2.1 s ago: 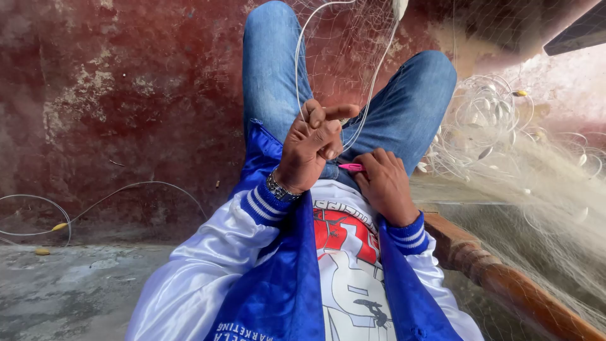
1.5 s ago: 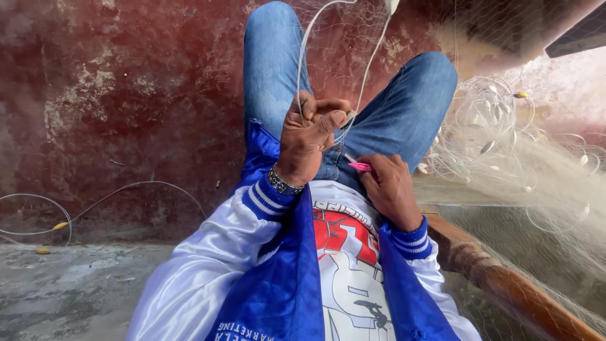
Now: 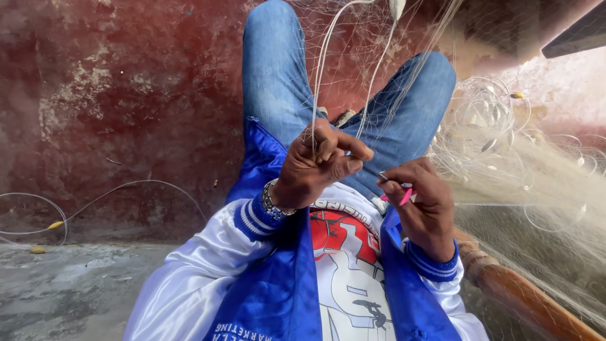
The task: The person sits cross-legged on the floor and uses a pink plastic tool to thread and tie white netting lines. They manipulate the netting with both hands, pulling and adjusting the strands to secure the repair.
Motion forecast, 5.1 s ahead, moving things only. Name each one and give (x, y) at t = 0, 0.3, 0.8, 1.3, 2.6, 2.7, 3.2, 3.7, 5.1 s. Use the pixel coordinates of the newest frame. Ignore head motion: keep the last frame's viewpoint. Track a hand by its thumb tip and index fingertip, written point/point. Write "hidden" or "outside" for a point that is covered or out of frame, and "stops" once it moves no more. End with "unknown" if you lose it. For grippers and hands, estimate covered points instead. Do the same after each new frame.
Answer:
pink plastic netting needle: (406, 196) (395, 191) (384, 186) (381, 186) (400, 158) (397, 158) (437, 163) (426, 170) (386, 170)
pink-handled scissors: (388, 185) (389, 178) (386, 174) (389, 178) (371, 188) (366, 189) (398, 187) (390, 194) (365, 177)
white net line with floats and mesh: (339, 152) (336, 145) (337, 147) (333, 146) (335, 151) (339, 160) (355, 154) (355, 160) (351, 166)
left hand: (360, 161)/(326, 161) (356, 150)/(326, 156) (358, 153)/(330, 160) (357, 152)/(330, 161) (321, 122)/(302, 125) (323, 122)/(313, 129) (292, 107)/(308, 125) (294, 107)/(302, 135) (313, 118)/(318, 143)
right hand: (384, 184)/(379, 177) (377, 176)/(375, 169) (370, 167)/(369, 160) (368, 166)/(367, 159) (380, 161)/(375, 156) (380, 164)/(372, 167) (432, 166)/(421, 169) (418, 176)/(407, 177) (367, 158)/(362, 152)

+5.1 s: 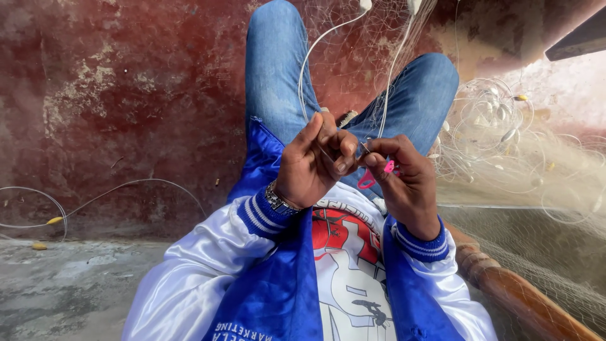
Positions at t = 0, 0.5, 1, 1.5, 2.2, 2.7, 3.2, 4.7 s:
pink-handled scissors: (368, 174) (368, 174) (368, 181) (371, 184) (362, 163) (369, 183) (368, 178) (368, 163)
white net line with floats and mesh: (354, 164) (353, 161) (353, 159) (353, 159) (355, 161) (353, 158) (353, 158) (328, 131)
left hand: (317, 115)/(321, 140) (318, 115)/(321, 141) (316, 116)/(319, 142) (318, 117)/(320, 143) (322, 121)/(325, 143) (318, 116)/(321, 139) (320, 118)/(322, 140) (301, 107)/(309, 97)
right hand: (370, 156)/(366, 150) (369, 152)/(362, 145) (363, 154)/(360, 146) (361, 152)/(362, 141) (360, 153)/(367, 148) (358, 161)/(363, 150) (365, 156)/(367, 147) (371, 149)/(380, 144)

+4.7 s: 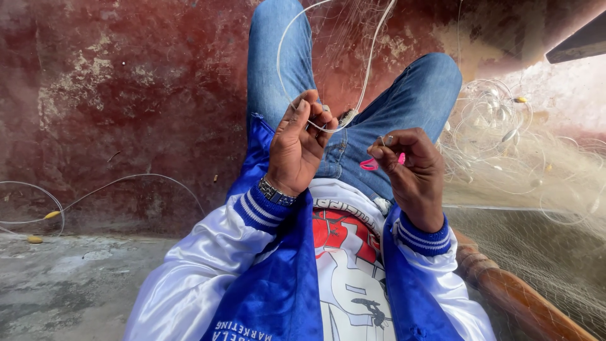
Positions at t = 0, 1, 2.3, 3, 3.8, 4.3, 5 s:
pink plastic netting needle: (401, 159) (366, 158) (375, 160) (373, 161) (375, 162) (376, 162) (381, 162)
pink-handled scissors: (371, 164) (357, 171) (360, 171) (360, 175) (364, 177) stops
white net line with floats and mesh: (331, 131) (341, 136) (340, 134) (340, 134) (337, 135) (337, 135) (337, 143)
left hand: (304, 105)/(313, 95) (314, 109)/(325, 100) (337, 129)/(336, 118) (343, 132)/(340, 123) (343, 130)/(339, 121) (340, 128)/(327, 124) (349, 140)/(333, 137)
right hand: (375, 150)/(384, 145) (347, 152)/(351, 145) (355, 150)/(359, 145) (352, 153)/(355, 148) (352, 154)/(354, 151) (355, 153)/(357, 149) (359, 150)/(354, 151)

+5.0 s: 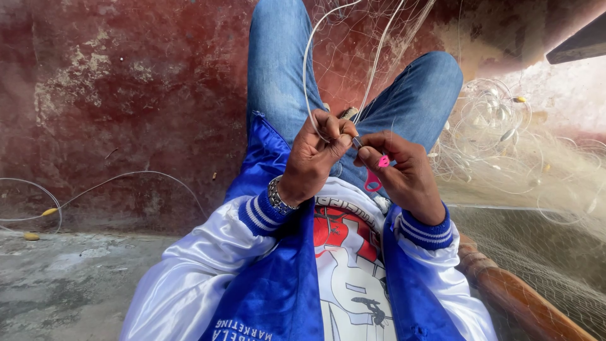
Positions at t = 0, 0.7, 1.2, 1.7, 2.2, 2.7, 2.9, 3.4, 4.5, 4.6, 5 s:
pink plastic netting needle: (383, 161) (386, 163) (387, 164) (386, 166) (382, 162) (347, 166) (344, 160) (390, 84) (434, 119) (437, 124) (430, 128)
pink-handled scissors: (371, 174) (373, 177) (376, 176) (380, 181) (383, 182) (374, 176) (371, 174) (364, 169) stops
white net line with floats and mesh: (340, 141) (340, 142) (340, 142) (340, 142) (330, 125) (326, 112) (322, 103) (327, 106) (345, 148) (345, 154) (336, 166)
left hand: (351, 138)/(336, 136) (356, 143)/(340, 142) (355, 141)/(337, 142) (350, 139)/(334, 139) (332, 116)/(314, 121) (315, 94)/(300, 97) (306, 84)/(295, 88) (300, 90)/(291, 96) (269, 134)/(265, 140) (272, 136)/(268, 141) (273, 146)/(266, 152)
right hand: (361, 149)/(356, 149) (363, 154)/(358, 151) (365, 151)/(358, 148) (364, 150)/(355, 145) (367, 146)/(360, 140) (346, 164)/(350, 156) (344, 163)/(348, 155) (373, 76)/(355, 83) (415, 130)/(392, 144) (417, 135)/(397, 150) (404, 142)/(394, 158)

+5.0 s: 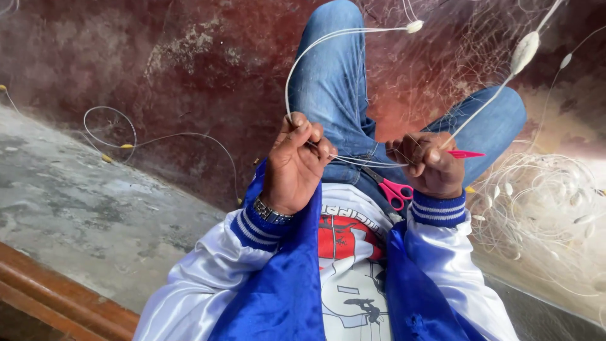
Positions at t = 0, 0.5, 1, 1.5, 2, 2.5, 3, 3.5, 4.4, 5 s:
white net line with floats and mesh: (357, 162) (366, 178) (366, 163) (365, 164) (367, 169) (367, 170) (365, 172) (370, 167) stops
left hand: (307, 125)/(299, 129) (325, 129)/(338, 129) (298, 110)/(311, 108) (303, 111)/(315, 110) (307, 114)/(323, 110) (309, 113)/(325, 109) (325, 119)/(338, 110) (318, 117)/(334, 128) (310, 116)/(325, 123) (308, 115)/(326, 114)
right hand: (429, 159)/(416, 175) (425, 168)/(416, 183) (425, 173)/(417, 186) (427, 173)/(420, 186) stops

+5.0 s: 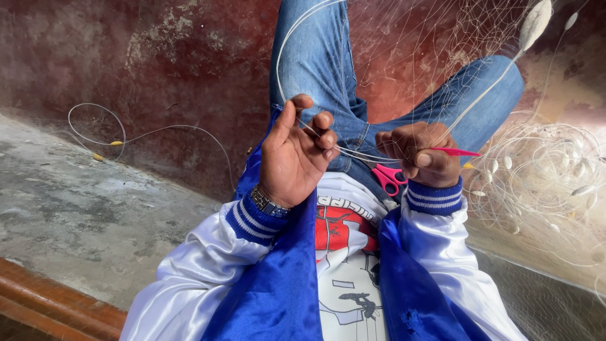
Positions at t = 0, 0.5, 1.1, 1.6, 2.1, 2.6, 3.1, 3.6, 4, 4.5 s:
pink plastic netting needle: (453, 152) (452, 150) (458, 68) (493, 48) (481, 35) (464, 40) (484, 35) stops
white net line with floats and mesh: (358, 155) (358, 155) (358, 58) (403, 25) (393, 27) (379, 35) (396, 26) (393, 30) (392, 30) (398, 32)
left hand: (289, 105)/(309, 104) (290, 104)/(309, 103) (270, 18)/(283, 15) outside outside outside outside outside outside (348, 10)/outside
right hand: (420, 165)/(417, 176) (419, 162)/(416, 175) (435, 60)/(411, 65) (469, 36)/(452, 34) (452, 30)/(449, 26) (429, 40)/(435, 34) (454, 32)/(458, 30) (449, 34)/(451, 30) (449, 34)/(451, 29) (451, 31)/(455, 27)

